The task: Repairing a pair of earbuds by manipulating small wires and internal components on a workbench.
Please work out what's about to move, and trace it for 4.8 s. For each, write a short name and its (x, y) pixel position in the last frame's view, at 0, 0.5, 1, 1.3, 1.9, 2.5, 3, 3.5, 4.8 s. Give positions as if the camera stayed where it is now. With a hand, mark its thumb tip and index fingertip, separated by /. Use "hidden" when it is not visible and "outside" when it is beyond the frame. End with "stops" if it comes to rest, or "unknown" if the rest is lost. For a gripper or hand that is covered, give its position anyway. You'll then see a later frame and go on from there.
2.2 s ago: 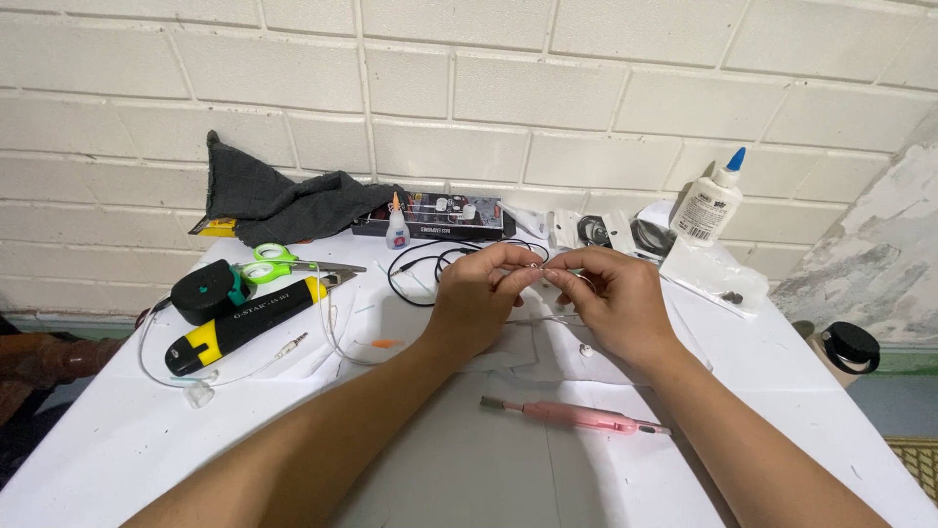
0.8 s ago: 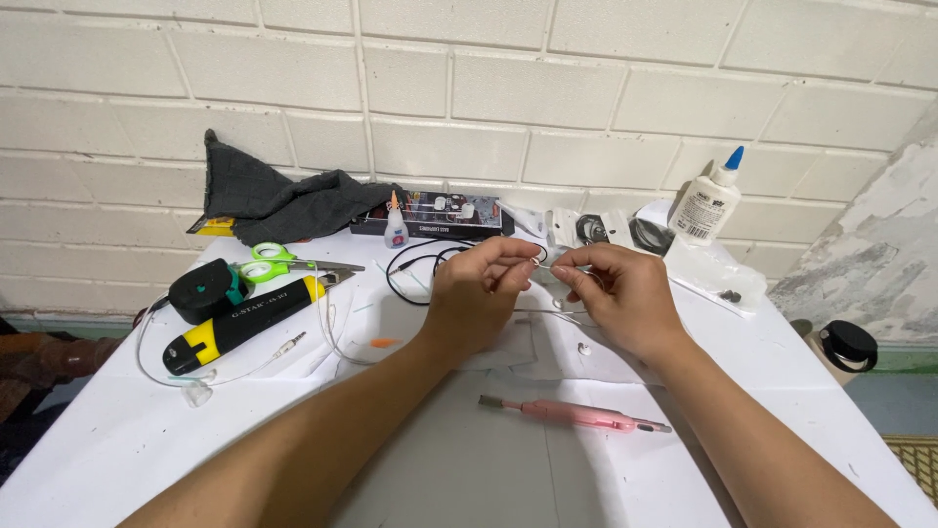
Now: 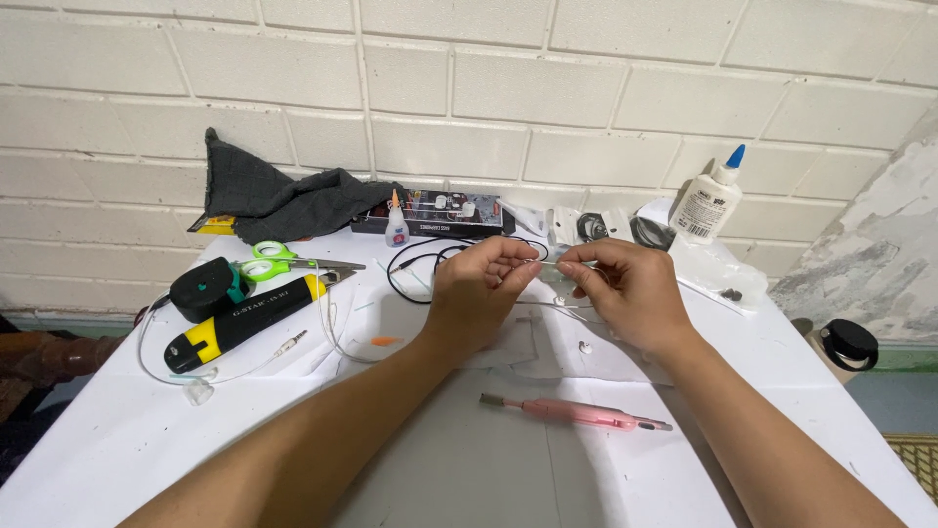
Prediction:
left hand: (534, 264)/(531, 253) (532, 260)/(530, 250) (539, 262)/(539, 254) (536, 258)/(539, 254) (534, 252)/(539, 264) (521, 243)/(532, 251) (547, 264)/(550, 263) (569, 308)/(554, 260) (540, 266)/(535, 242)
right hand: (567, 267)/(561, 263) (573, 268)/(567, 262) (552, 282)/(544, 266) (556, 276)/(550, 276) (557, 275)/(550, 278) (558, 276)/(550, 283) (560, 272)/(549, 281) (546, 284)/(566, 262) (627, 288)/(628, 260)

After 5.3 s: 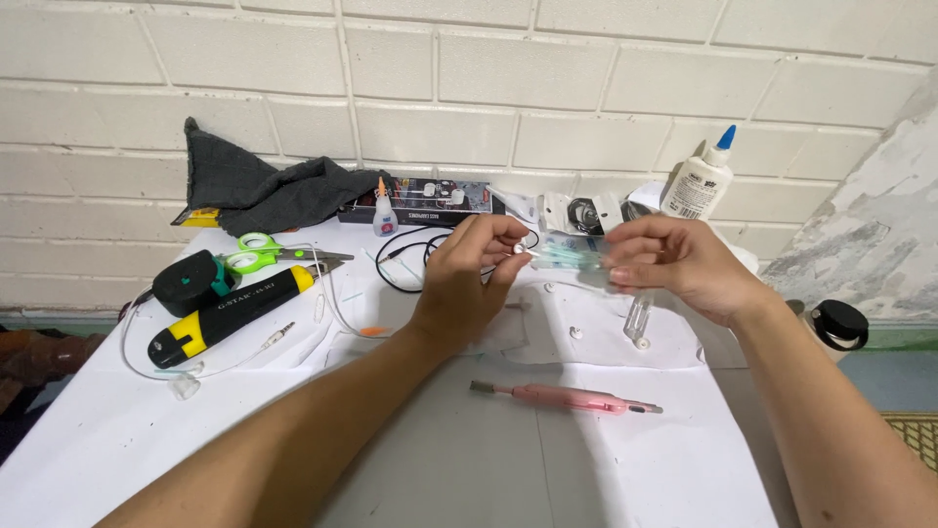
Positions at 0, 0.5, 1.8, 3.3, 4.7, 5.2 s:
white earphone cable: (347, 329) (351, 339) (341, 334) (328, 341) (338, 329) (342, 326)
white earbud shell: (520, 249) (537, 262) hidden hidden hidden hidden
left hand: (529, 250)/(522, 235) (541, 265)/(546, 249) (525, 260)/(546, 259) (505, 224)/(512, 234) (523, 262)/(535, 265) (532, 272)/(549, 276)
right hand: (611, 281)/(605, 243) (551, 286)/(542, 296) (566, 261)/(560, 288) (564, 273)/(558, 294) (560, 296)/(568, 321) (561, 306)/(560, 324)

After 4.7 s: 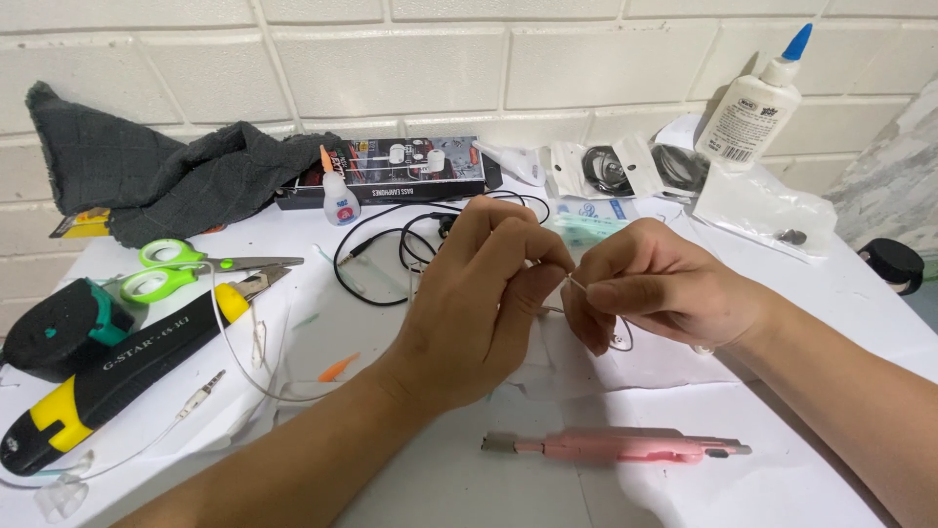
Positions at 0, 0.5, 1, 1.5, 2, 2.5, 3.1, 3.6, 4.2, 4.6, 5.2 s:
white earphone cable: (271, 395) (275, 393) (273, 392) (274, 390) (276, 385) (147, 378) (201, 409) (198, 387) (181, 371) (831, 268) (883, 271)
left hand: (541, 260)/(559, 263) (559, 279)/(584, 282) (563, 278)/(581, 268) (563, 278)/(581, 273) (575, 268)/(588, 259) (747, 13)/outside outside outside unknown
right hand: (596, 300)/(606, 330) (597, 313)/(595, 335) (600, 309)/(579, 327) (600, 307)/(597, 330) (612, 297)/(587, 323) (734, 109)/(723, 164) (758, 31)/(736, 96) (829, 51)/(797, 117) outside outside/(935, 138) outside/(879, 168)

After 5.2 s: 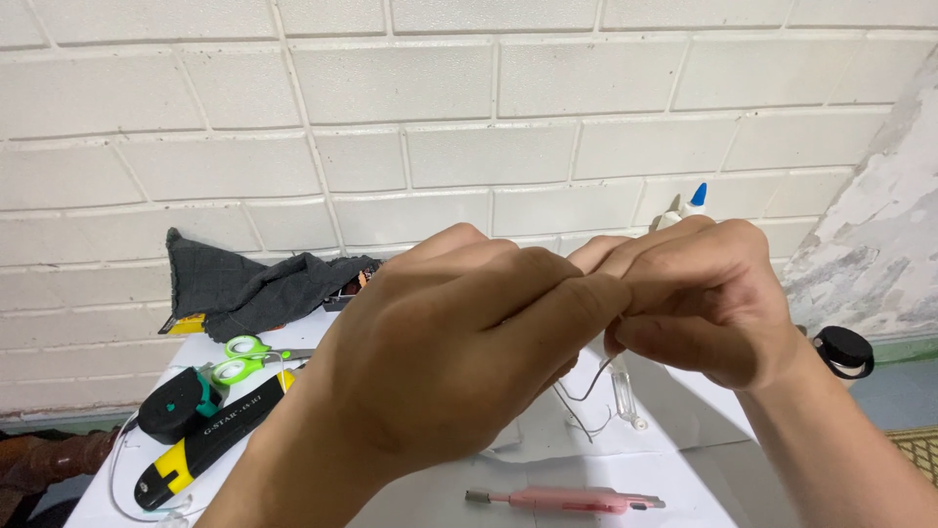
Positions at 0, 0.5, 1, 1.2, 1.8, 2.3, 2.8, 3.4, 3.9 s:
white earphone cable: (575, 399) (563, 397) (400, 432) (394, 439) (396, 436) (409, 431) (364, 464) (324, 475) (326, 472)
white earbud shell: hidden hidden hidden (523, 238) (545, 255) (550, 263) (589, 211) (584, 248) (556, 327)
left hand: (551, 295)/(621, 314) (527, 255)/(552, 237) (507, 245)/(502, 224) (509, 254)/(528, 218) (537, 281)/(518, 235) (527, 256)/(533, 252) (373, 191)/(370, 198) (373, 251)/(393, 238) (424, 298)/(438, 290)
right hand: (614, 327)/(606, 348) (590, 297)/(606, 326) (550, 251)/(553, 227) (543, 248)/(548, 234) (557, 271)/(536, 256) (554, 270)/(536, 263) (598, 216)/(584, 211) (595, 254)/(588, 243) (569, 332)/(558, 313)

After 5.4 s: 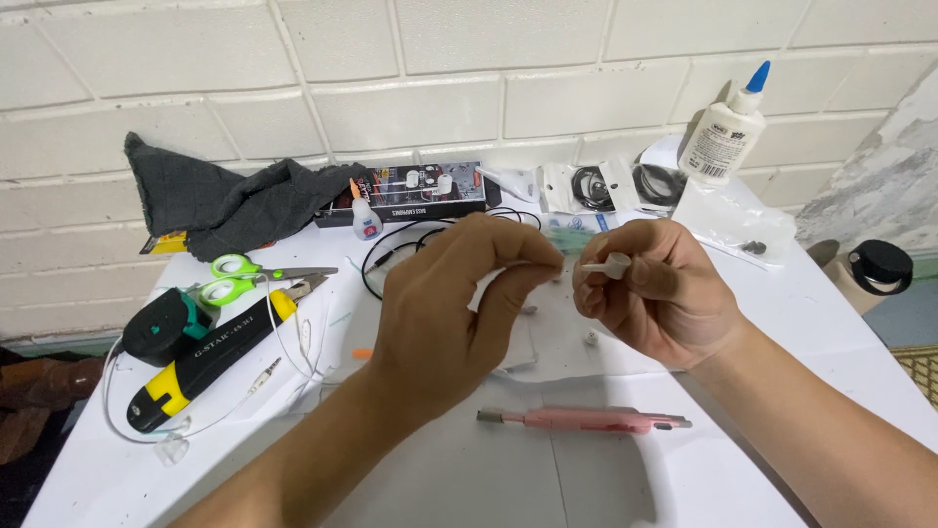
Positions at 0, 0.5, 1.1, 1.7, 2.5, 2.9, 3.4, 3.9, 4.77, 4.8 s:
white earbud shell: (614, 265) (614, 271) (620, 284) (620, 286) (620, 286) (617, 286) (615, 285) stops
left hand: (534, 258)/(547, 263) (554, 273)/(571, 269) (563, 281)/(575, 279) (564, 288)/(574, 282) (560, 290)/(574, 281) (561, 289)/(568, 287) (559, 289)/(568, 285) (561, 288)/(572, 281) (561, 286)/(572, 275) (559, 286)/(572, 273)
right hand: (631, 271)/(596, 261) (629, 278)/(599, 270) (637, 287)/(609, 274) (636, 292)/(611, 277) (632, 290)/(605, 278) (632, 291)/(602, 280) (630, 289)/(599, 282) (626, 291)/(601, 276) stops

